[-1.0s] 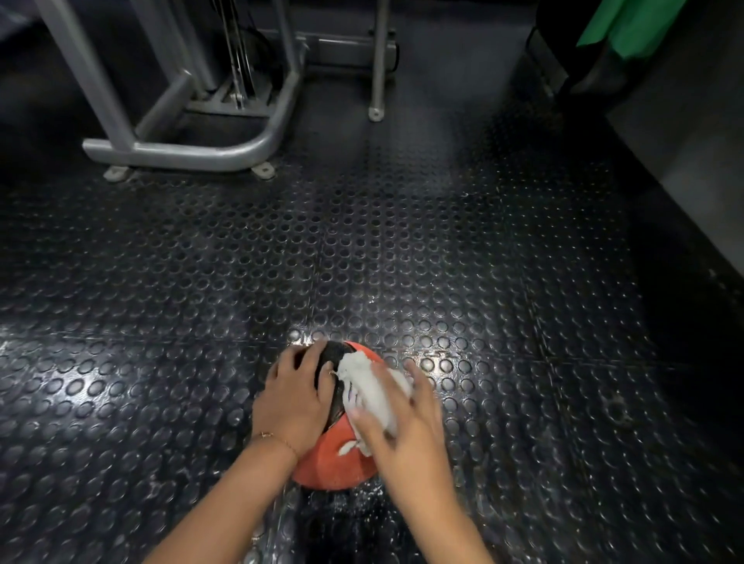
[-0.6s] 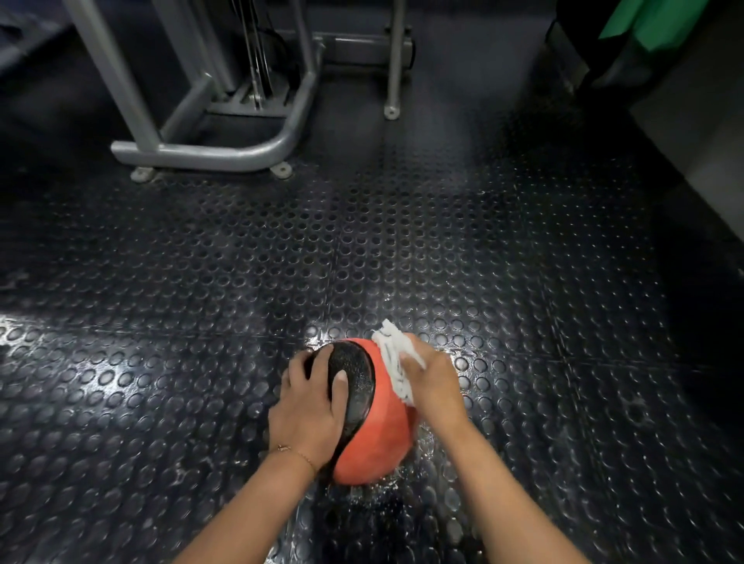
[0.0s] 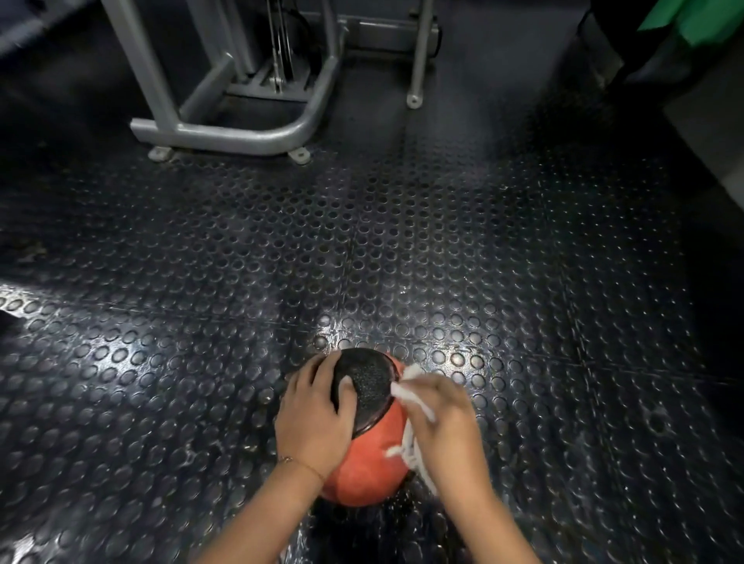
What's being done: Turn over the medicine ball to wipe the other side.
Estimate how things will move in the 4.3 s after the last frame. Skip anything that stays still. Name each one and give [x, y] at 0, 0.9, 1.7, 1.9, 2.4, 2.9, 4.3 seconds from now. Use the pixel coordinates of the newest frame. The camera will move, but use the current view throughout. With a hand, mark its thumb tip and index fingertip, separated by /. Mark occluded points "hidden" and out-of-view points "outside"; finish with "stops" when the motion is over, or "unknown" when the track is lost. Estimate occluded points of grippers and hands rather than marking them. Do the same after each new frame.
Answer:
red and black medicine ball: [356, 428] [351, 430] [360, 425] [368, 435] [376, 445] [383, 434] [368, 426]
white cleaning wipe: [414, 424] [416, 441] [394, 384] [382, 374] [390, 370] [419, 402] [412, 402]
left hand: [345, 374]/[340, 347] [329, 365]/[317, 342] [330, 370]/[342, 342] [340, 386]/[352, 355] [360, 396]/[370, 373] [378, 367]/[386, 333] [350, 361]/[367, 336]
right hand: [403, 393]/[396, 376] [407, 417]/[391, 398] [388, 372]/[376, 353] [376, 365]/[361, 356] [384, 394]/[371, 387] [406, 414]/[403, 411] [391, 380]/[389, 379]

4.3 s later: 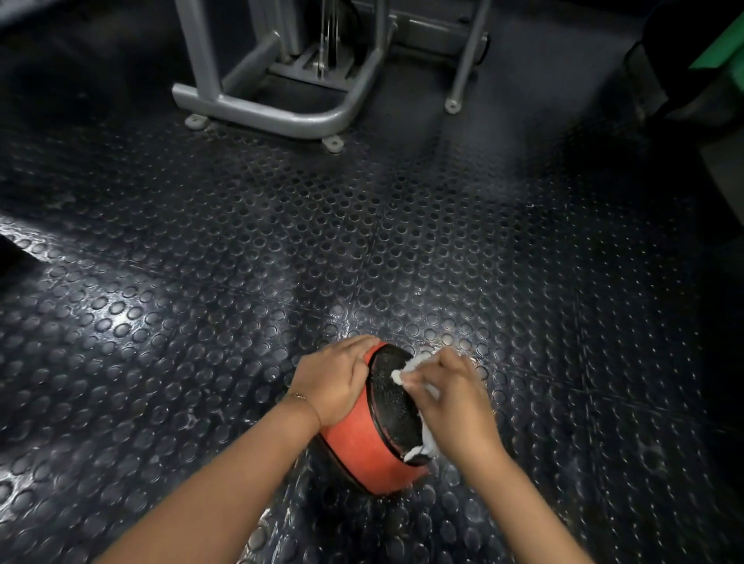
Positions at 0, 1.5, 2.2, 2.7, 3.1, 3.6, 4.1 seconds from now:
white cleaning wipe: [421, 401] [439, 407] [420, 383] [422, 377] [433, 395] [435, 401] [476, 393]
left hand: [366, 352]/[383, 331] [369, 333]/[382, 321] [372, 338]/[382, 328] [378, 350]/[394, 335] [378, 341]/[395, 330] stops
right hand: [404, 377]/[401, 375] [423, 364]/[417, 365] [407, 355]/[403, 359] [419, 348]/[412, 349] [420, 344]/[414, 344] [418, 351]/[411, 348] [462, 343]/[460, 338]

